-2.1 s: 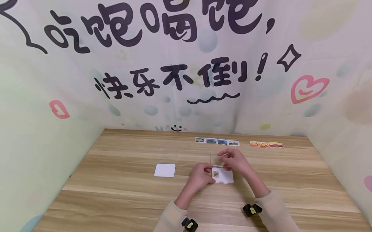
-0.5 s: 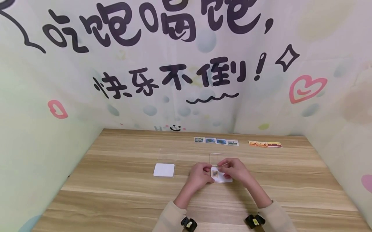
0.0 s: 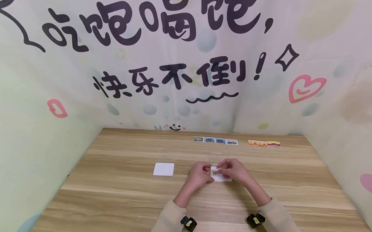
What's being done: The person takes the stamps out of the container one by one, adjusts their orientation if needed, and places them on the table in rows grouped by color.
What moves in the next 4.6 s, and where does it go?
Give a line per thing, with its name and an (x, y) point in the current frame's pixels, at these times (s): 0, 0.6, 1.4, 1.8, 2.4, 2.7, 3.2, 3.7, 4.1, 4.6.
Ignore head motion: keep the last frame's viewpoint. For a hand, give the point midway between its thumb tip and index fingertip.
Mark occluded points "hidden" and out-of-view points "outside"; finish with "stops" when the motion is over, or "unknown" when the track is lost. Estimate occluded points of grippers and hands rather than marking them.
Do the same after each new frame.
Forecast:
beige postage stamp: (215, 173) (215, 173) (215, 172) (216, 171) (216, 170) (216, 170) (216, 169) (217, 168) (218, 166) (219, 163)
right hand: (217, 170) (216, 172) (217, 173) (218, 171) (218, 169) (217, 169) (217, 168) (218, 167) (219, 165) (221, 162)

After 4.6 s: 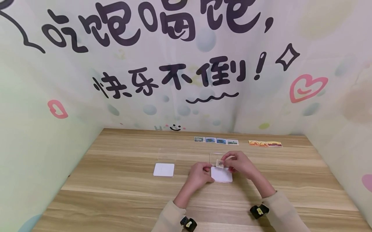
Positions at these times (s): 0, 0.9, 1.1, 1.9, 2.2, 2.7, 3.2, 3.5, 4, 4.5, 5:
beige postage stamp: (220, 163) (222, 158) (222, 157) (226, 154) (227, 153) (228, 151) (230, 149) (231, 147) (232, 144) (235, 141) (237, 139)
right hand: (221, 163) (222, 157) (223, 156) (226, 153) (228, 151) (230, 149) (231, 148) (232, 146) (235, 142) (236, 139) (238, 137)

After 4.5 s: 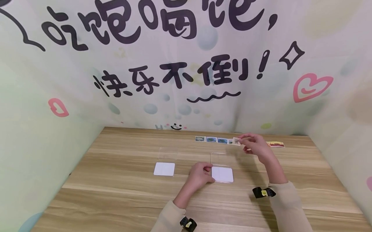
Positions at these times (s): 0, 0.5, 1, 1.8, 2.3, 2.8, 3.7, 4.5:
beige postage stamp: (237, 141) (238, 139) (242, 139) (245, 140) (248, 140) stops
right hand: (238, 139) (240, 137) (243, 136) (247, 136) (249, 137) (251, 138) stops

